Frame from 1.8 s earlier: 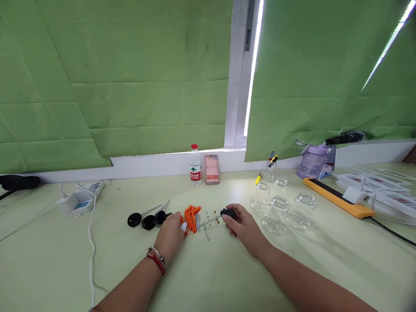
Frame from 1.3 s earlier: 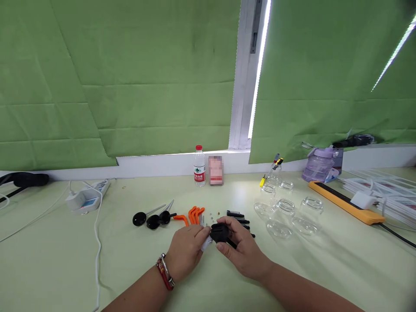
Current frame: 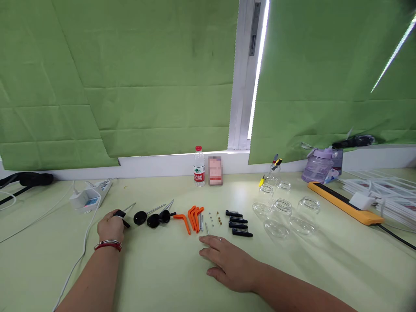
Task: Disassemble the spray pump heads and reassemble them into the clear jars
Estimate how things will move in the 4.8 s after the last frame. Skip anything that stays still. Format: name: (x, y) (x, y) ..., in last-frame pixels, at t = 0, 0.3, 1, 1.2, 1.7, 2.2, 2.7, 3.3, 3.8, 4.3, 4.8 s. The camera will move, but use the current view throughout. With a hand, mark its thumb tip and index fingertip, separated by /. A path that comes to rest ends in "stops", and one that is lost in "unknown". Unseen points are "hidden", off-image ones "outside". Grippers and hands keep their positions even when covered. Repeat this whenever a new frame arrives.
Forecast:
black pump head with metal rod: (165, 217) (165, 217) (165, 217) (165, 217) (165, 217) (167, 216) (169, 215) (191, 224) (191, 224) (193, 229) (194, 235)
left hand: (121, 216)/(120, 209) (124, 216)/(124, 209) outside/(261, 279) outside/(258, 276) (201, 232)/(208, 215) (167, 220)/(169, 210) (169, 217)/(172, 208) (186, 231)/(201, 215) (191, 233)/(202, 216) unknown
right hand: (210, 275)/(200, 256) (208, 277)/(199, 255) outside/(197, 265) outside/(196, 264) (212, 273)/(204, 271) (212, 274)/(205, 272) (211, 273)/(205, 271) (231, 224)/(225, 226) (221, 227)/(219, 227) (221, 233)/(221, 242) (233, 236)/(229, 235)

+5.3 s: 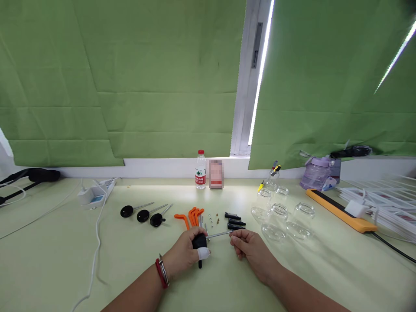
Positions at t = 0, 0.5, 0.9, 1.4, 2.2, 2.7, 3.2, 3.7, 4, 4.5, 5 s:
right hand: (231, 236)/(231, 238) (234, 233)/(234, 238) (233, 235)/(234, 238) (233, 233)/(238, 245) (233, 232)/(237, 248) (234, 233)/(234, 242) (234, 235)/(236, 244) (234, 239)/(235, 240) (234, 239)/(235, 239) (234, 235)/(237, 244) (234, 230)/(235, 244)

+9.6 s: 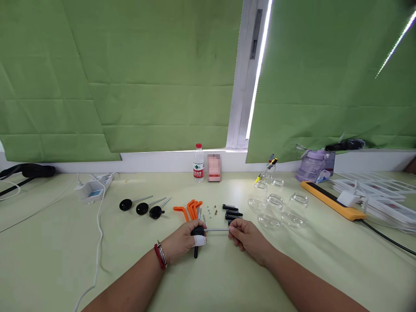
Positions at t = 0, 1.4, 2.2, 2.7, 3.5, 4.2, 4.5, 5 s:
black pump head with metal rod: (198, 231) (167, 213) (162, 214) stops
black pump head with metal rod: (155, 212) (155, 212) (153, 208) (152, 209) (184, 213) (188, 216) (197, 232) (199, 229)
left hand: (206, 242)/(208, 232) (173, 208)/(169, 213) (149, 203)/(150, 202) (152, 211)/(152, 209) (183, 213)/(188, 207) (187, 218)/(193, 210) (195, 233)/(203, 227) (196, 233)/(203, 221)
right hand: (229, 227)/(232, 233) (228, 227)/(229, 236) (228, 228)/(229, 238) (228, 229)/(229, 239) (222, 223)/(216, 218) (224, 236)/(221, 243) (229, 238)/(228, 241) (233, 233)/(235, 232)

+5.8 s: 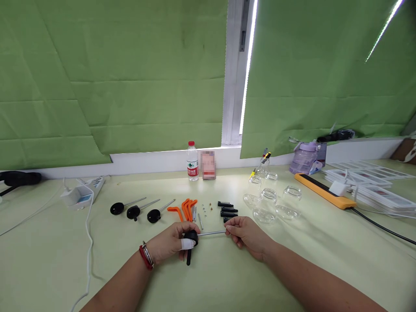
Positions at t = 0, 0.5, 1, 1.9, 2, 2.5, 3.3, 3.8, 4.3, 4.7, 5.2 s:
right hand: (225, 227)/(226, 228) (225, 227)/(228, 231) (226, 226)/(230, 232) (227, 224)/(231, 234) (227, 223)/(232, 235) (226, 221)/(227, 232) (226, 222)/(227, 231) (226, 222)/(229, 236) (225, 226)/(227, 230) (226, 222)/(230, 235) (225, 226)/(227, 231)

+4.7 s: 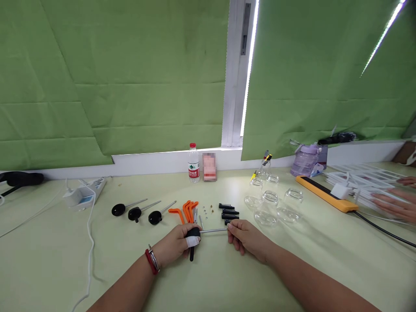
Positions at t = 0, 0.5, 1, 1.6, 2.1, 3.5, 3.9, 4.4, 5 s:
black pump head with metal rod: (193, 235) (193, 235) (193, 235) (193, 235) (193, 235) (145, 208) (146, 213) stops
left hand: (201, 239)/(204, 235) (202, 239)/(204, 237) (202, 240)/(203, 237) (201, 240)/(203, 236) (201, 239)/(204, 235) (144, 212)/(146, 205) (144, 216)/(147, 211) (134, 209)/(135, 204) (135, 216)/(131, 207)

